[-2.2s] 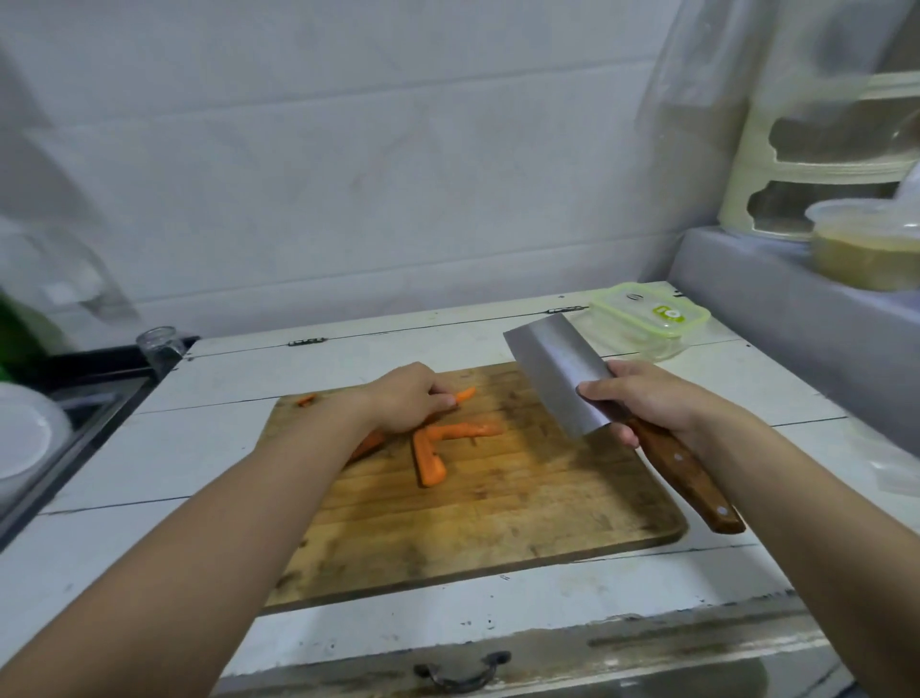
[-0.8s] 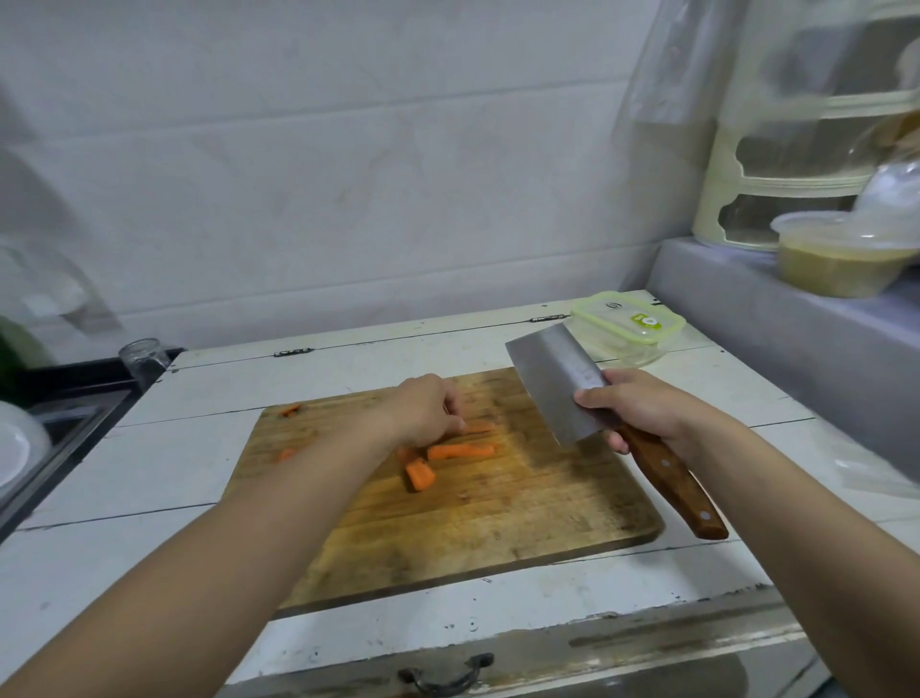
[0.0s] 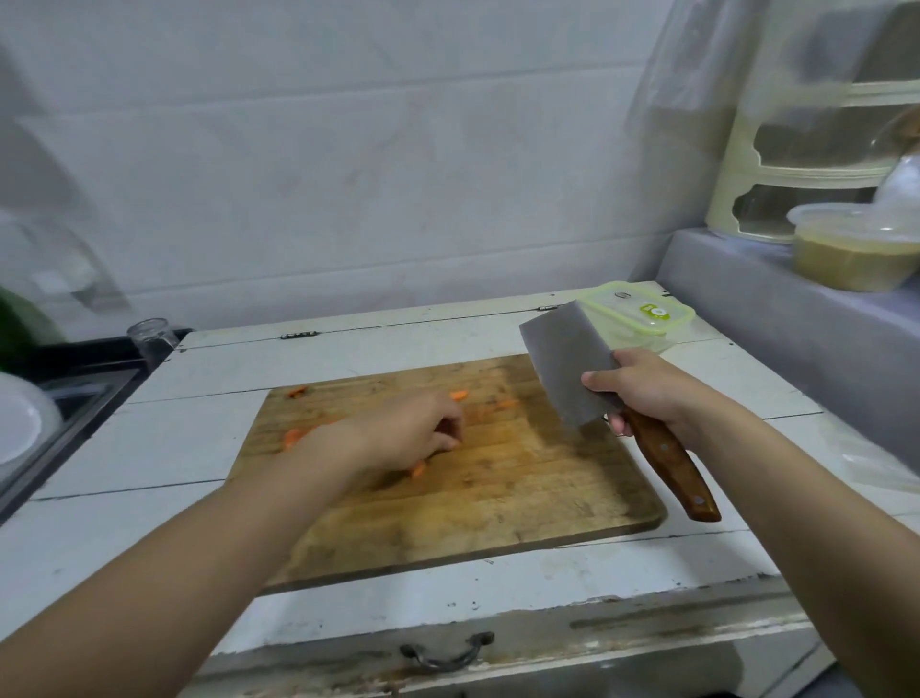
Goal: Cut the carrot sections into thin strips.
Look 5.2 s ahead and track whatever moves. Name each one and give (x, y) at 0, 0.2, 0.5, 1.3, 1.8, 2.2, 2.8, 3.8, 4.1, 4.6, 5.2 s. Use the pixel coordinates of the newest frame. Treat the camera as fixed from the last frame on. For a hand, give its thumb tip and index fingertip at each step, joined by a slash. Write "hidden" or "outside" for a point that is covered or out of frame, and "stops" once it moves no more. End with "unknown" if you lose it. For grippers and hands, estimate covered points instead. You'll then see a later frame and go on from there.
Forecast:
cleaver with wooden handle: (601, 391) (598, 394) (619, 391) (565, 414) (566, 419) (571, 432) (543, 407) (630, 393) (622, 398) (585, 409) (574, 401)
thin carrot strip: (496, 406) (496, 406) (501, 411) (515, 426) (524, 435) (524, 439) (523, 444) (528, 439) (522, 429) (506, 419) (502, 417)
tapered carrot stick: (420, 466) (399, 431) stops
left hand: (452, 442)/(457, 442) (464, 400)/(465, 396) (497, 398)/(501, 417) (516, 451)/(529, 434) (516, 451)/(529, 430) (515, 453)/(528, 431) (516, 454)/(527, 435) (521, 431)/(528, 425) (513, 423)/(509, 428) (482, 425)/(490, 432) (486, 421)/(493, 431)
right hand: (585, 380)/(584, 384) (586, 382)/(580, 384) (611, 381)/(601, 383) (552, 392)/(542, 389) (556, 395)/(554, 398) (569, 420)/(555, 412) (543, 405)/(543, 403) (620, 384)/(624, 384) (613, 387)/(611, 389) (578, 388)/(575, 393) (568, 377)/(569, 382)

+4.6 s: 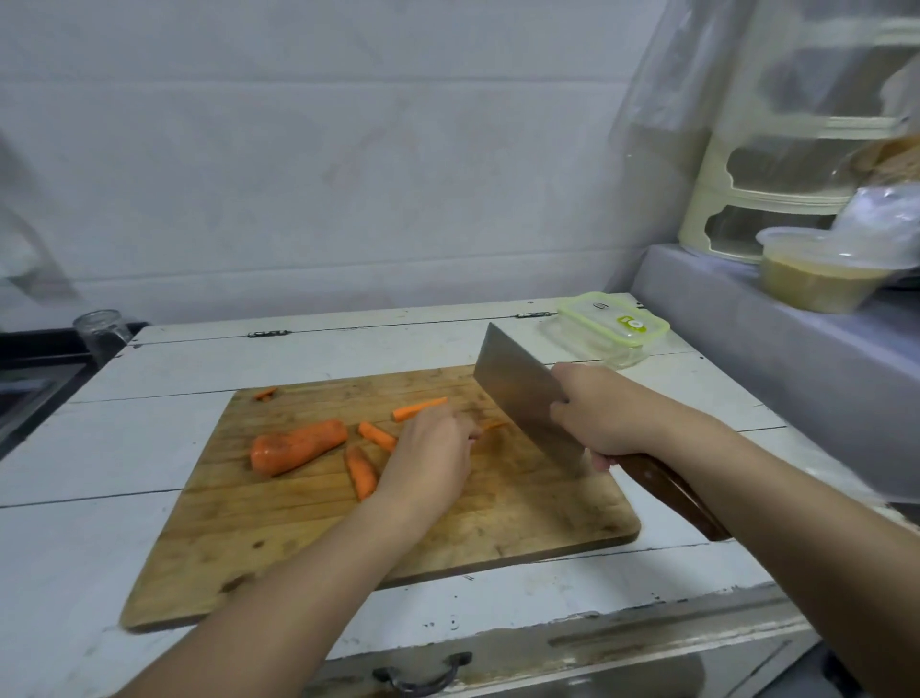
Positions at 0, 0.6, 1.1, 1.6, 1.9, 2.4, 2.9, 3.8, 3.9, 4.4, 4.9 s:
cleaver with wooden handle: (569, 420) (559, 412) (557, 416) (555, 414) (537, 424) (538, 424) (570, 421) (540, 429) (548, 427) (549, 437) (544, 445)
left hand: (463, 434)/(471, 441) (467, 430)/(474, 441) (452, 442)/(467, 454) stops
right hand: (563, 399)/(560, 404) (553, 388)/(554, 392) (554, 395)/(551, 399) (551, 393)/(549, 398) (540, 413)/(531, 411) (537, 410)/(531, 406) (565, 400)/(559, 400) (535, 415)/(526, 410) (542, 411)/(534, 408) (547, 431)/(539, 418) (543, 433)/(528, 422)

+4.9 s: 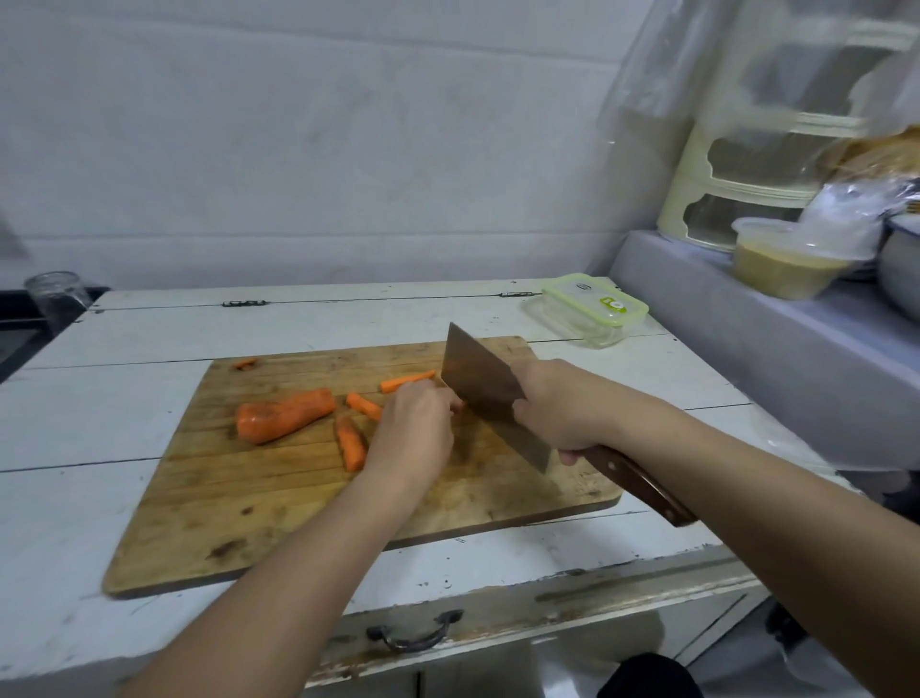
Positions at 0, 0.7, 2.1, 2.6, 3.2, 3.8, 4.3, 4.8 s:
cleaver with wooden handle: (535, 414) (546, 408) (524, 419) (535, 436) (536, 427) (527, 446) (570, 391) (565, 388)
straight carrot stick: (407, 380) (407, 380) (407, 380) (407, 380) (407, 380) (407, 380) (451, 393) (456, 436)
left hand: (437, 412)/(460, 406) (436, 411)/(457, 405) (445, 401)/(445, 410) (439, 399)/(440, 408) (439, 402)/(445, 410) (383, 360)/(392, 355) (455, 402)/(434, 405) (442, 416)/(463, 419)
right hand: (534, 403)/(519, 393) (549, 406)/(536, 389) (523, 413)/(509, 401) (528, 420)/(516, 415) (528, 407)/(513, 403) (517, 419)/(504, 418) (564, 368)/(563, 371) (559, 370)/(556, 371)

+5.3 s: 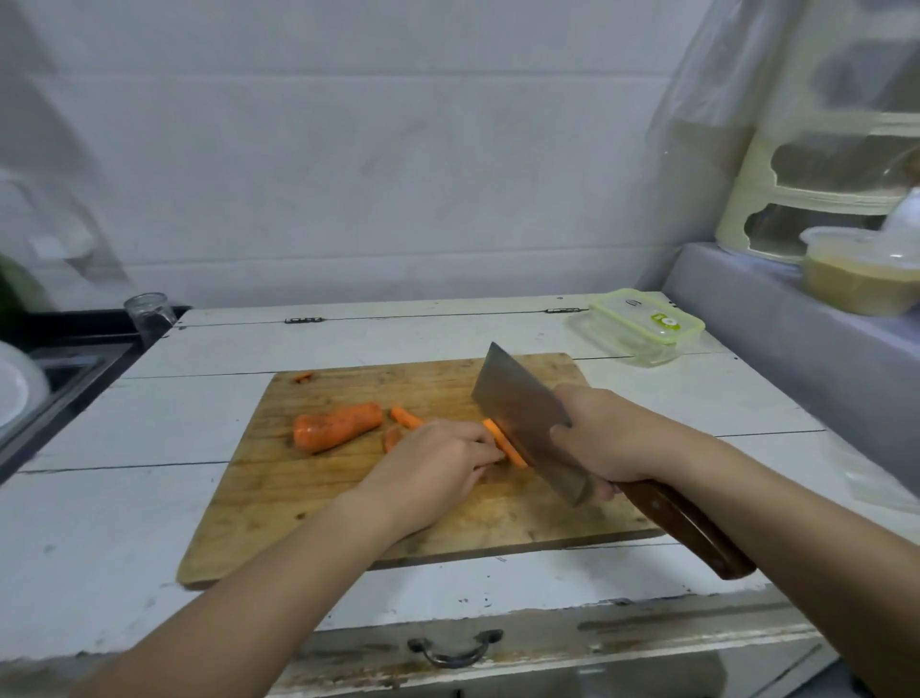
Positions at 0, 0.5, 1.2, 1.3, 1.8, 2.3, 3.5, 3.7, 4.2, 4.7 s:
cleaver with wooden handle: (572, 446) (566, 442) (570, 446) (570, 447) (568, 452) (540, 436) (624, 412) (641, 410) (635, 414) (585, 424)
straight carrot stick: (503, 442) (509, 449) (504, 443) (504, 443) (504, 447) (505, 449) (506, 417) (523, 445) (513, 426) (510, 427)
left hand: (487, 465)/(505, 457) (490, 456)/(507, 441) (488, 460)/(504, 444) (489, 459)/(503, 444) (486, 458)/(503, 447) (484, 458)/(501, 448) (496, 398)/(505, 398) (512, 432)/(528, 429) (505, 427)/(491, 427) (503, 426)/(502, 424)
right hand: (560, 420)/(555, 427) (557, 416)/(556, 424) (557, 422)/(554, 425) (557, 420)/(552, 426) (558, 433)/(549, 431) (544, 437)/(526, 410) (615, 392)/(613, 397) (629, 388)/(627, 395) (621, 397)/(621, 403) (581, 407)/(561, 403)

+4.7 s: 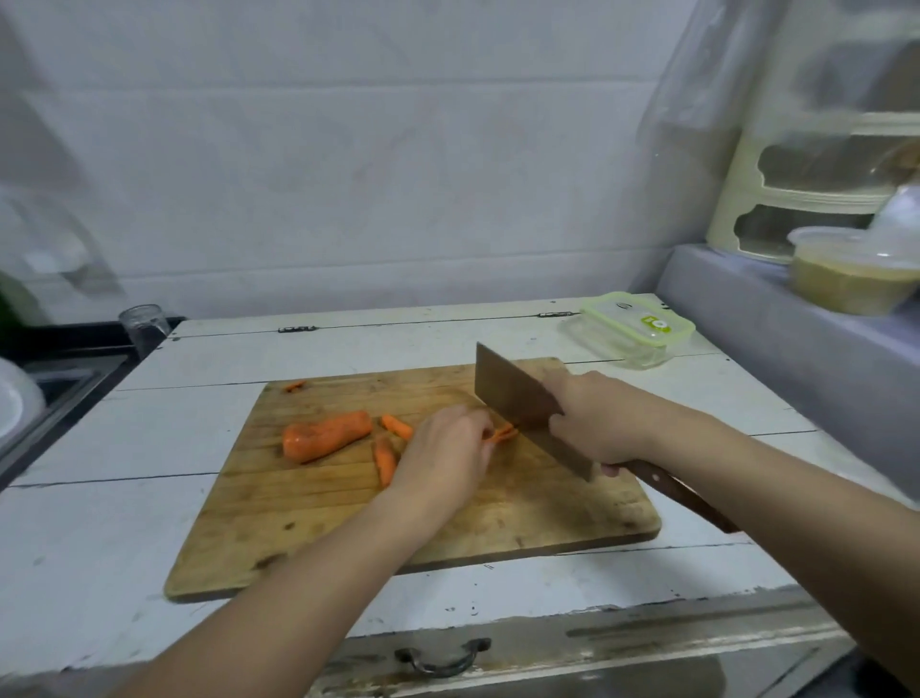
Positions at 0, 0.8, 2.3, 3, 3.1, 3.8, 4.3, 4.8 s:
cleaver with wooden handle: (572, 429) (558, 437) (553, 412) (568, 409) (573, 401) (556, 420) (537, 405) (535, 415)
left hand: (492, 433)/(491, 430) (486, 434)/(492, 442) (477, 445)/(488, 447) (471, 431)/(482, 433) (479, 425)/(490, 425) (484, 423)/(488, 424) (473, 435)/(490, 434) (467, 433)/(483, 437)
right hand: (567, 413)/(548, 408) (555, 417)/(545, 416) (551, 391)/(548, 398) (566, 391)/(559, 397) (572, 384)/(575, 391) (548, 402)/(549, 401) (540, 391)/(536, 392) (547, 425)/(528, 398)

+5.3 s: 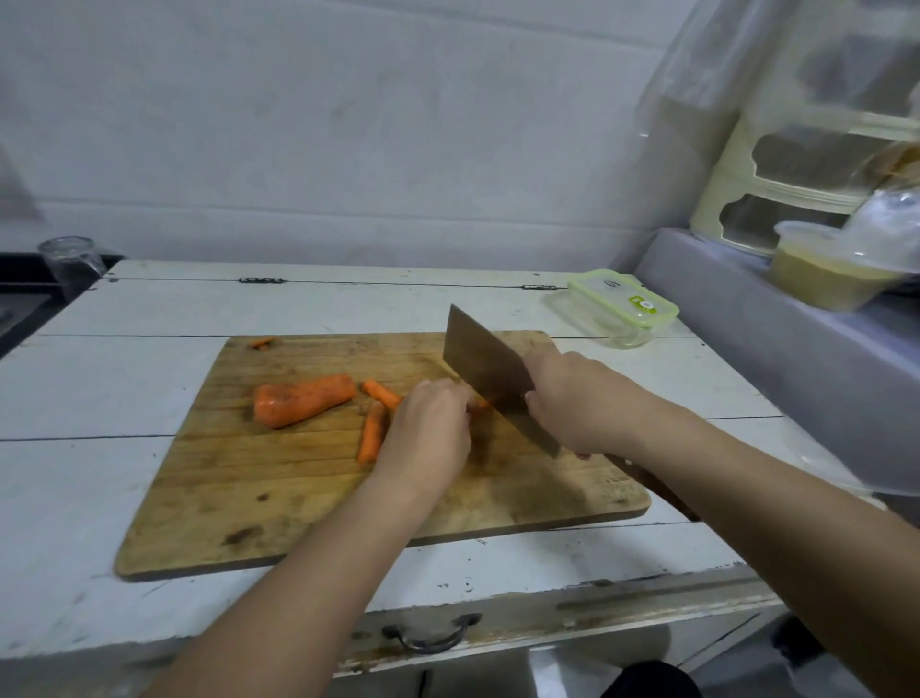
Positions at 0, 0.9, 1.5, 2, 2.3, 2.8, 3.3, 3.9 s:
cleaver with wooden handle: (538, 403) (514, 378) (538, 387) (514, 380) (543, 364) (544, 394) (526, 411) (527, 411)
left hand: (456, 403)/(475, 402) (462, 403)/(474, 405) (465, 402)/(472, 405) (453, 404)/(467, 406) (466, 401)/(473, 404) (465, 398)/(470, 401) (463, 402)/(470, 408) (364, 362)/(376, 359)
right hand: (539, 393)/(527, 382) (514, 362)/(508, 366) (535, 374)/(528, 376) (522, 388)/(513, 369) (539, 347)/(543, 354) (539, 374)/(540, 377) (533, 425)/(514, 395) (514, 388)/(506, 390)

